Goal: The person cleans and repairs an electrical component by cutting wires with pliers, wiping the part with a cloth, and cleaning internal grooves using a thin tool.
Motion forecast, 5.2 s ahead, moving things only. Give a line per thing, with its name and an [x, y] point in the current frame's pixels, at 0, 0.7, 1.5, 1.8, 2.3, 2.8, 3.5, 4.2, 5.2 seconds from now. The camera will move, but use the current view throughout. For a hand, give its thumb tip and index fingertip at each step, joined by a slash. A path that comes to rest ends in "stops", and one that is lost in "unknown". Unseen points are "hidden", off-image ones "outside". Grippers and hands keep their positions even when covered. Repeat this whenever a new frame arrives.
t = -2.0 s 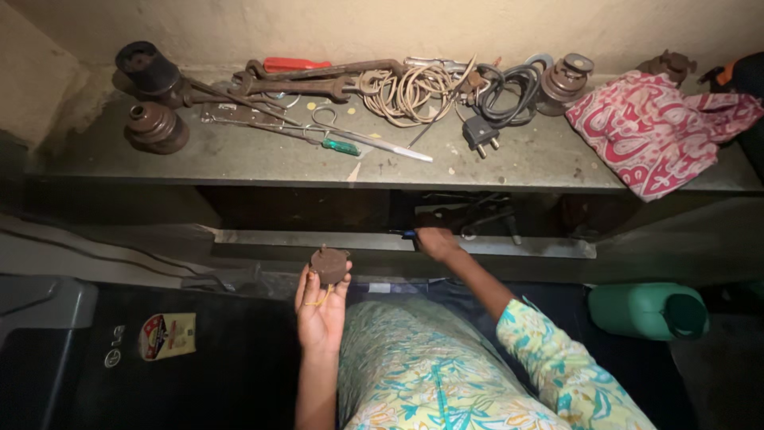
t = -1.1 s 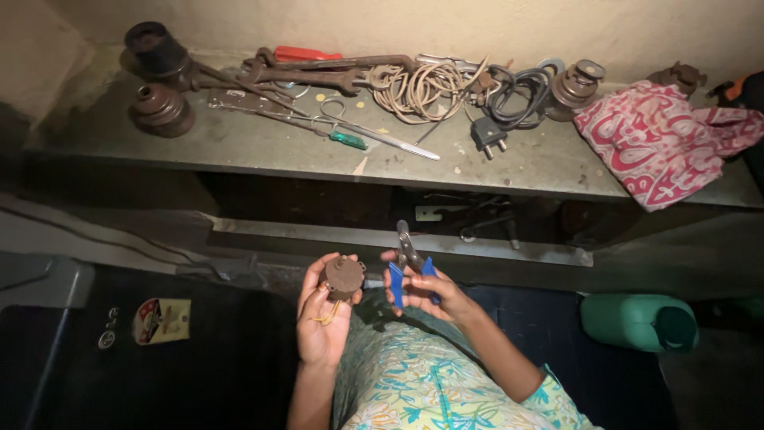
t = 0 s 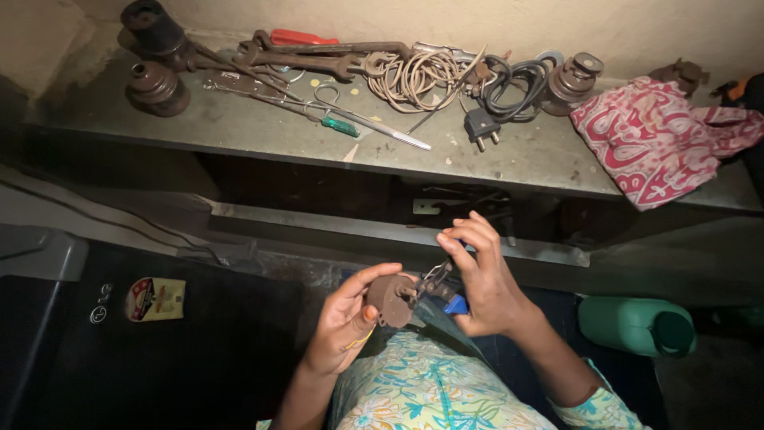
round rusty motor with yellow wires: [390, 299] [401, 304] [409, 299] [411, 299] [405, 294] [410, 287] [403, 282] [398, 264] [405, 278]
blue-handled pliers: [442, 288] [446, 281] [450, 286] [450, 292] [439, 313] [445, 304] [439, 308] [440, 288] [446, 273]
left hand: [374, 311]/[395, 268] [370, 289]/[412, 278] [396, 301]/[418, 272] [401, 316]/[413, 269] [424, 312]/[411, 293] [402, 302]/[419, 259] [415, 294]/[402, 265] [410, 288]/[389, 235] [384, 250]/[414, 273]
right hand: [445, 293]/[441, 237] [454, 297]/[434, 233] [456, 299]/[457, 240] [458, 310]/[458, 246] [443, 355]/[428, 277] [449, 320]/[455, 260] [444, 355]/[429, 275] [443, 320]/[447, 258] [461, 292]/[463, 242]

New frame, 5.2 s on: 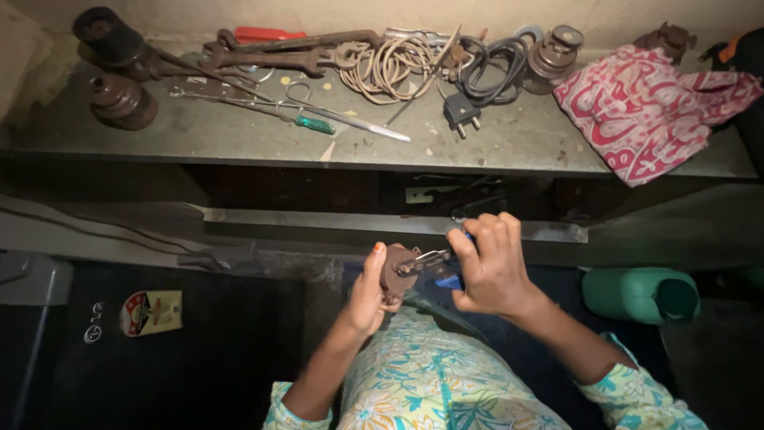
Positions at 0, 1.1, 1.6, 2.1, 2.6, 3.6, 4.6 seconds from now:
round rusty motor with yellow wires: [398, 270] [407, 272] [386, 275] [390, 261] [385, 258] [383, 298] [392, 309]
blue-handled pliers: [438, 263] [449, 265] [441, 273] [439, 268] [438, 276] [434, 283] [442, 295]
left hand: [374, 244]/[406, 265] [392, 280]/[402, 246] [372, 235]/[401, 265] [392, 294]/[379, 226] [381, 273]/[394, 247] [390, 325]/[391, 272] [394, 339]/[401, 284]
right hand: [455, 281]/[453, 230] [457, 284]/[464, 231] [453, 285]/[456, 237] [449, 285]/[451, 237] [454, 302]/[440, 239] [461, 330]/[410, 247] [458, 336]/[420, 259]

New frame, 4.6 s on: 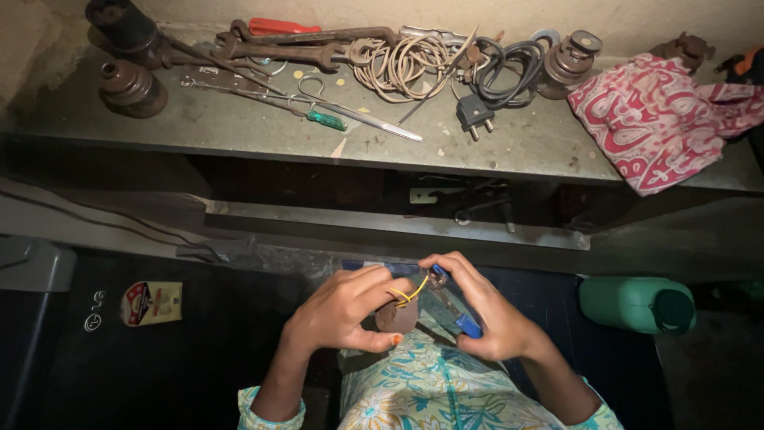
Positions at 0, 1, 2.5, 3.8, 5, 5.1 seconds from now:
left hand: [399, 341]/[408, 286] [409, 340]/[412, 286] [408, 292]/[421, 280] [401, 282]/[411, 299] stops
right hand: [463, 340]/[427, 262] [475, 345]/[426, 281] [443, 315]/[447, 259] [461, 352]/[419, 284] [455, 337]/[436, 258] [455, 336]/[436, 260]

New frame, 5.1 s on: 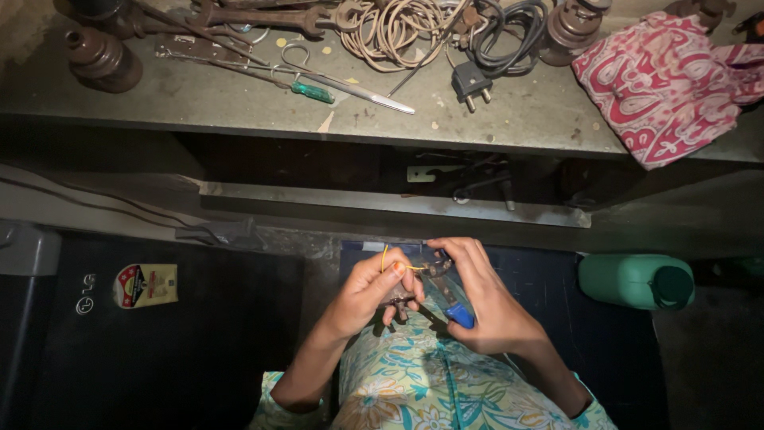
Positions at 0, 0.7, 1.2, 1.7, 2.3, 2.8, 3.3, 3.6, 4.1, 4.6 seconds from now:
round rusty motor with yellow wires: [396, 297] [394, 297] [387, 300] [380, 296] [391, 284] [394, 285] [396, 275] [399, 270] [416, 237] [409, 230]
blue-handled pliers: [444, 284] [440, 287] [452, 276] [439, 271] [447, 267] [469, 248] [550, 166] [553, 151] [471, 217] [444, 228]
left hand: [399, 265]/[406, 286] [394, 265]/[403, 285] [387, 265]/[400, 287] [371, 264]/[391, 282] [391, 263]/[409, 251] [398, 265]/[414, 242] [392, 254]/[412, 239] [391, 247]/[412, 235] [433, 230]/[436, 208] [427, 226]/[428, 200]
right hand: [453, 319]/[434, 242] [450, 311]/[438, 259] [461, 325]/[433, 290] [447, 309]/[425, 239] [449, 293]/[457, 220] [471, 273]/[483, 202] [550, 202]/[583, 112] [544, 177]/[594, 105] [464, 237]/[497, 184] [433, 252]/[458, 204]

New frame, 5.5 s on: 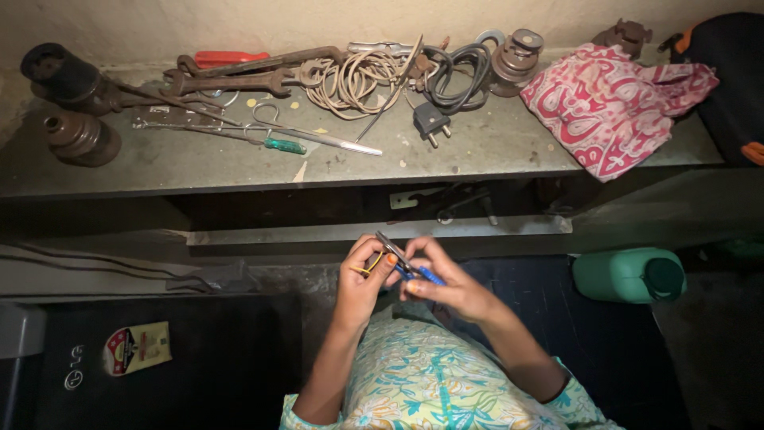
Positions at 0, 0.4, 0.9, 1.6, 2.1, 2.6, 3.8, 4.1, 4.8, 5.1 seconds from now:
round rusty motor with yellow wires: [380, 266] [371, 266] [371, 267] [390, 253] [417, 248] [427, 251] [441, 268] [437, 260] [424, 259] [401, 246]
blue-handled pliers: [406, 262] [405, 257] [410, 224] hidden hidden hidden hidden hidden hidden hidden
pink paisley cloth: [611, 107] [611, 107] [611, 107] [611, 107] [601, 95] [540, 221] [507, 254] [501, 278] [497, 259] [482, 271]
left hand: [397, 258]/[396, 261] [374, 253]/[379, 244] [369, 262]/[372, 246] [406, 267]/[388, 230] [434, 266]/[412, 221] [447, 273]/[415, 228] [462, 292]/[429, 240] [446, 285]/[427, 229] [447, 280]/[410, 230] [405, 261]/[397, 225]
right hand: [413, 288]/[407, 258] [410, 256]/[404, 251] [409, 221]/[407, 190] [471, 256]/[467, 230] [571, 125]/[640, 73] [564, 227]/[571, 191] [538, 232]/[529, 207] [477, 304]/[510, 273] [517, 233]/[505, 213] [515, 236]/[480, 223]

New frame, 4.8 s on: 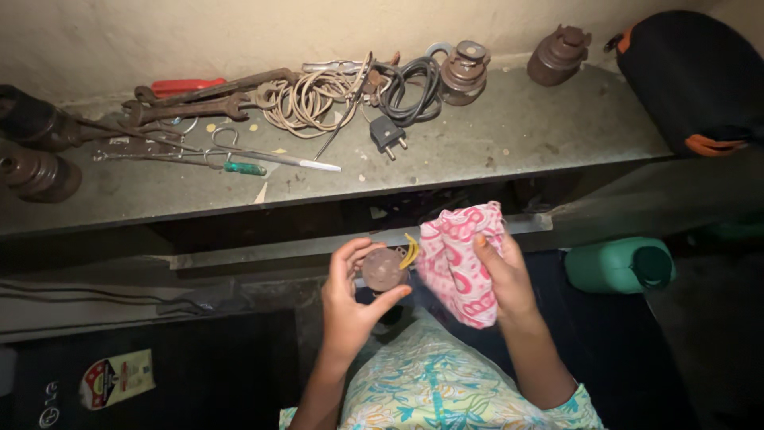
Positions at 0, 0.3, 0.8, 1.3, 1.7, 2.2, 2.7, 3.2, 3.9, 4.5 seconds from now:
round rusty motor with yellow wires: [383, 270] [360, 259] [368, 270] [362, 269] [354, 265] [362, 268] [371, 266] [386, 265] [374, 261] [376, 263]
pink paisley cloth: [462, 262] [447, 275] [444, 258] [414, 282] [428, 275] [408, 273] [406, 272] [425, 292] [409, 281] [412, 285]
left hand: [407, 289]/[368, 242] [362, 274]/[357, 237] [335, 262]/[378, 254] [331, 265]/[367, 249] [320, 262]/[358, 248] [341, 268]/[363, 251] [355, 266]/[373, 256] [387, 277]/[377, 245] [366, 266]/[374, 244] [361, 262]/[379, 251]
right hand: [474, 235]/[463, 216] [471, 239]/[438, 229] [433, 264]/[448, 229] [412, 290]/[403, 257] [419, 266]/[421, 234] [384, 286]/[394, 249] [389, 279]/[393, 256] [406, 273]/[405, 260] [394, 274]/[396, 256] [393, 275]/[398, 261]

